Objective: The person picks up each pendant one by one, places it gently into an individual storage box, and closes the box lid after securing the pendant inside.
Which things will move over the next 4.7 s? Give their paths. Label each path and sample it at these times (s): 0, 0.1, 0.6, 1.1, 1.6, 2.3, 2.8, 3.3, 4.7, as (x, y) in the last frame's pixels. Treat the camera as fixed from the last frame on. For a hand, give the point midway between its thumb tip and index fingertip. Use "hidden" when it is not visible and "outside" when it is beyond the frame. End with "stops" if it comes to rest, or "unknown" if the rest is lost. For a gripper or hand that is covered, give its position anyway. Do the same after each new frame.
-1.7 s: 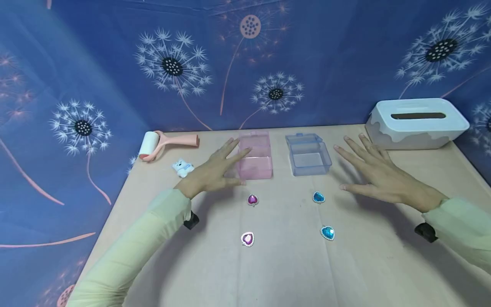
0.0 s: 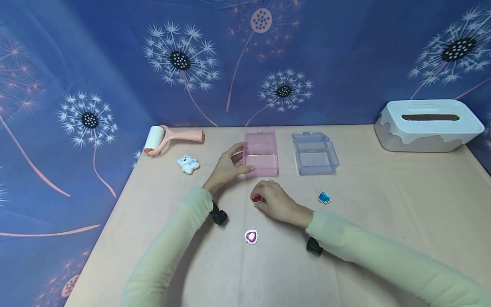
pink heart pendant: (257, 199) (257, 199) (259, 194) (258, 169) (253, 152) (251, 160) (251, 163) stops
right hand: (258, 204) (258, 205) (262, 201) (258, 174) (254, 155) (256, 164) (258, 164) (259, 162) (256, 243)

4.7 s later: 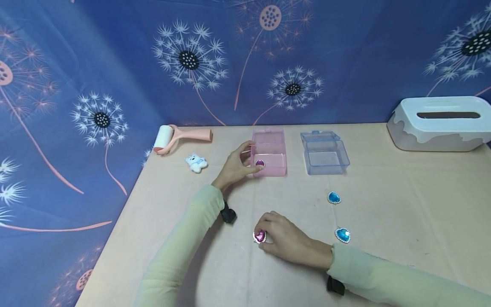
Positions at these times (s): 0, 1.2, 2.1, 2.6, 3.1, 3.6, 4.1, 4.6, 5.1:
pink heart pendant: (260, 236) (272, 154) (269, 158) (270, 160) (271, 162) stops
left hand: (264, 155) (264, 155) (263, 156) (263, 155) (263, 155) (264, 155) (282, 136) (331, 150) (327, 153)
right hand: (264, 243) (275, 157) (274, 161) (276, 162) (276, 162) (276, 155) (317, 166) (340, 189) (341, 200)

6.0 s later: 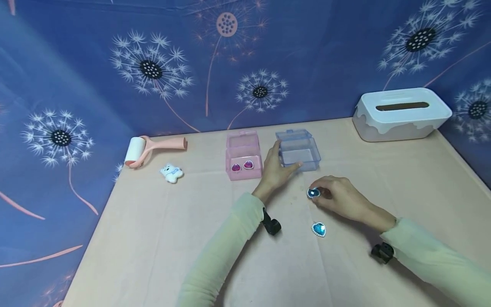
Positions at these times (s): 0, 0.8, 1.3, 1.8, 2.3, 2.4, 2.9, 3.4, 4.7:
blue heart pendant: (313, 193) (313, 143) (296, 141) (289, 152) (287, 160) stops
blue heart pendant: (318, 229) (318, 229) (318, 229) (318, 229) (318, 229) (318, 229) (318, 229) (318, 229) (315, 195)
right hand: (318, 194) (320, 142) (301, 142) (295, 153) (296, 154) (296, 155) (303, 150) (322, 196) (321, 197)

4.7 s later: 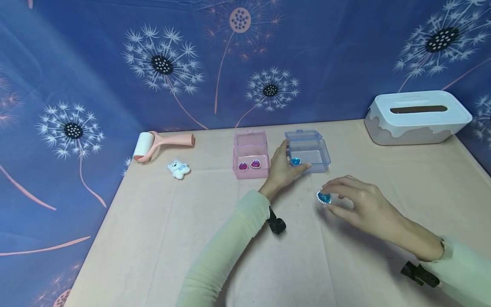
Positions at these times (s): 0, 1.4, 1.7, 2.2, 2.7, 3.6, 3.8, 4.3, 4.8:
blue heart pendant: (324, 197) (306, 155) stops
left hand: (305, 151) (304, 151) (304, 151) (305, 151) (306, 151) (306, 153) (307, 150) (305, 149) (310, 140)
right hand: (331, 200) (315, 158) (315, 160) (323, 124) (328, 122) (326, 140) (323, 149) (323, 150) (327, 140)

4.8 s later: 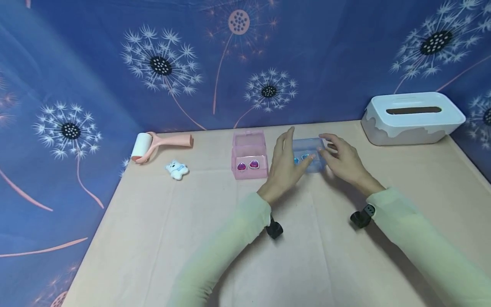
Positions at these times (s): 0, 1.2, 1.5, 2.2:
left hand: (308, 140) (247, 157) stops
right hand: (325, 140) (268, 129) (265, 122) (261, 140)

